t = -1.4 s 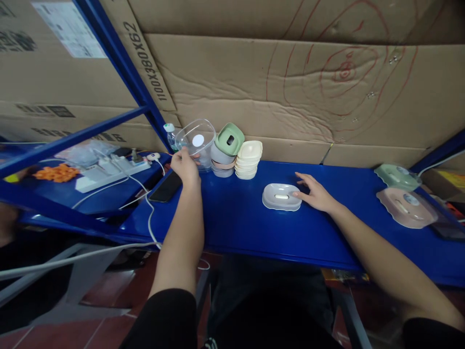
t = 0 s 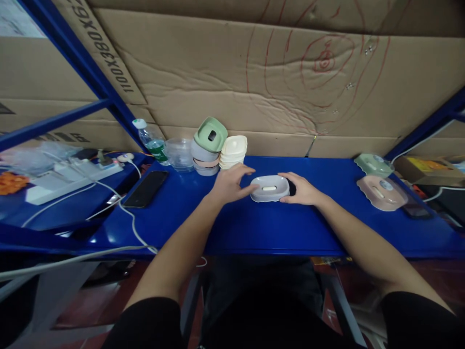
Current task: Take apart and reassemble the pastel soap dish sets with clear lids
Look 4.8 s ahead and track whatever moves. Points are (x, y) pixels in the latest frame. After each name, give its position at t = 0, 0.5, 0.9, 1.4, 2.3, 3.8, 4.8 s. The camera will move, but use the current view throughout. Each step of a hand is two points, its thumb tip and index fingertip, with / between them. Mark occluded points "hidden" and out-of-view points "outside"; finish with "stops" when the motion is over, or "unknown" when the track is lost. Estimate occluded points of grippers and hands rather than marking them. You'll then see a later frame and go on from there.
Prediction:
lavender slotted soap dish: (270, 188) (269, 183) (269, 176) (241, 147) (187, 132) (213, 133) (212, 133)
cream soap dish base: hidden (268, 185) (262, 211) (260, 215) (253, 144) (236, 142) (237, 143)
clear plastic lid: (383, 189) (383, 189) (383, 189) (383, 189) (383, 189) (383, 189) (353, 185)
pink slotted soap dish: (381, 193) (381, 193) (381, 193) (381, 193) (381, 193) (381, 193) (349, 190)
left hand: (256, 187)/(253, 173) (264, 200)/(261, 171) (264, 188)/(260, 169) (237, 166)/(230, 148) (207, 150)/(156, 132) (223, 151)/(200, 132) (251, 174)/(251, 165)
right hand: (279, 202)/(275, 175) (278, 195)/(278, 165) (276, 193)/(284, 158) (278, 207)/(265, 204) (256, 158)/(262, 155) (224, 156)/(223, 142) (323, 164)/(334, 155)

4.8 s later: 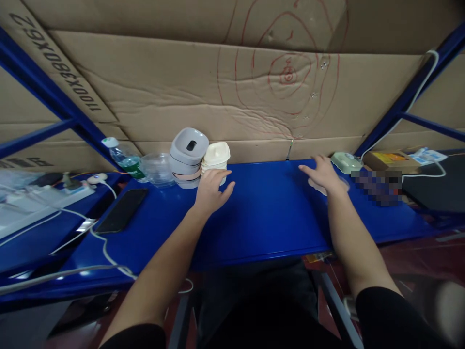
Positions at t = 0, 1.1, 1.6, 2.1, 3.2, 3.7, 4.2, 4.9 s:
clear plastic lid: (328, 182) (254, 185) (126, 153) (153, 165) stops
pink slotted soap dish: (325, 187) (253, 195) (253, 195) (253, 195) (252, 191) (256, 185) (257, 177) (194, 137)
left hand: (233, 182)/(232, 173) (240, 189)/(242, 178) (117, 168)/(120, 163) (139, 161)/(134, 159) (248, 210)/(246, 177) (246, 200)/(244, 182) (244, 193)/(242, 179) (200, 158)/(196, 144)
right hand: (301, 166)/(311, 156) (266, 187)/(262, 172) (262, 185)/(261, 168) (259, 193)/(257, 177) (258, 207)/(252, 178) (266, 190)/(261, 177) (276, 177)/(266, 164) (268, 207)/(265, 200)

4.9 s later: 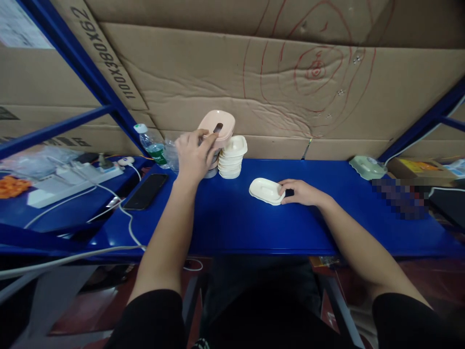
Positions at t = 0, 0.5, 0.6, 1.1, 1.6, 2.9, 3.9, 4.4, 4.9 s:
pink slotted soap dish: (217, 128) (233, 140) (232, 136) (217, 131) stops
cream soap dish base: (267, 191) (265, 151) (261, 148) (243, 140) (237, 142) stops
clear plastic lid: (368, 166) (368, 166) (368, 166) (368, 166) (368, 166) (368, 166) (365, 163) (326, 166) (270, 189)
green slotted soap dish: (367, 169) (367, 169) (367, 169) (367, 169) (367, 169) (367, 169) (362, 164) (326, 169) (270, 193)
left hand: (219, 149)/(217, 135) (226, 154)/(220, 143) (227, 154)/(221, 142) (223, 149)/(214, 133) (223, 154)/(208, 130) (222, 154)/(201, 129) (252, 183)/(252, 180) (253, 187)/(253, 182) (260, 196)/(259, 173)
right hand: (280, 204)/(278, 197) (270, 168)/(275, 163) (264, 165)/(270, 160) (243, 152)/(249, 147) (230, 153)/(241, 135) (233, 158)/(250, 133) (343, 170)/(360, 164) (321, 175)/(332, 162) (275, 206)/(269, 182)

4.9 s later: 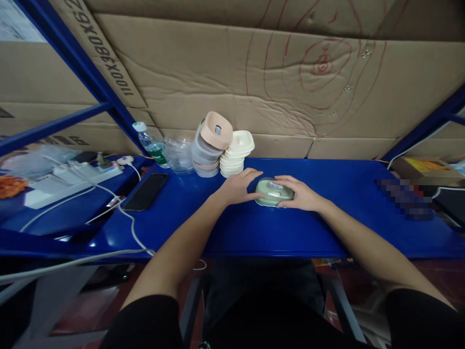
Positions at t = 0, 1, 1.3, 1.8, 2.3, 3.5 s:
clear plastic lid: (275, 190) (195, 132) (169, 131) (175, 147) stops
green slotted soap dish: (274, 194) (273, 194) (273, 194) (273, 194) (271, 190) (264, 180)
left hand: (263, 197)/(263, 173) (168, 145)/(168, 132) (154, 133)/(148, 133) (170, 141)/(165, 138) (270, 206)/(270, 180) (262, 200)/(261, 167)
right hand: (279, 207)/(273, 183) (293, 170)/(294, 151) (284, 172)/(287, 158) (278, 183)/(279, 164) (276, 209)/(276, 166) (274, 205)/(276, 164)

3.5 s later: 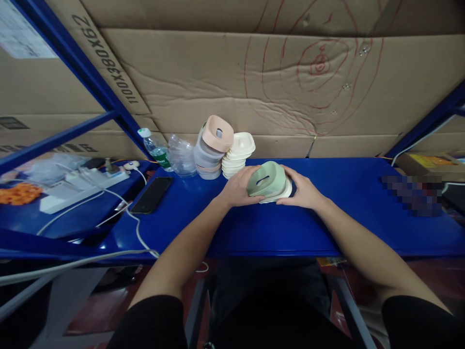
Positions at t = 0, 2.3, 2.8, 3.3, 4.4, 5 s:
green slotted soap dish: (266, 180) (220, 154) (220, 155) (236, 161) (220, 194) (224, 194)
cream soap dish base: (282, 192) (245, 141) (246, 141) (249, 139) (247, 141) (245, 140)
left hand: (264, 200)/(262, 167) (232, 178)/(212, 148) (240, 173)/(213, 144) (246, 185)/(230, 148) (228, 195)/(221, 179) (237, 165)/(235, 159)
right hand: (276, 205)/(277, 164) (235, 147)/(251, 131) (237, 148)/(252, 131) (245, 144)/(258, 130) (267, 156)/(270, 147) (253, 153)/(253, 142)

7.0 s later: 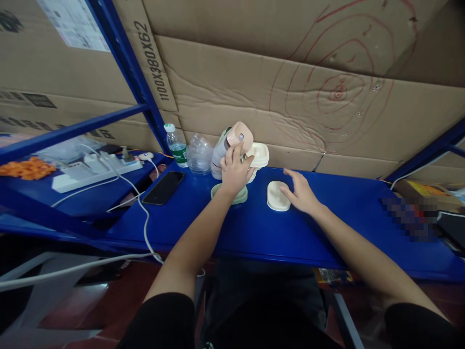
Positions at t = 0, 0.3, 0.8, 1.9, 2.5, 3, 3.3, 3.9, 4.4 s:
pink slotted soap dish: (240, 137) (241, 137) (243, 139) (245, 141) (253, 126) (223, 128) (229, 129) stops
left hand: (253, 168)/(253, 158) (253, 168)/(251, 157) (248, 166)/(246, 156) (245, 156)/(239, 128) (254, 149)/(241, 130) (233, 152)/(205, 135) (236, 154)/(209, 136) (238, 154)/(212, 136) (240, 155)/(211, 136)
right hand: (279, 188)/(280, 171) (261, 164)/(262, 149) (258, 165)/(264, 148) (253, 168)/(268, 146) (254, 166)/(269, 148) (242, 156)/(259, 143) (254, 152)/(267, 144) (256, 153)/(268, 145) (257, 149)/(269, 144)

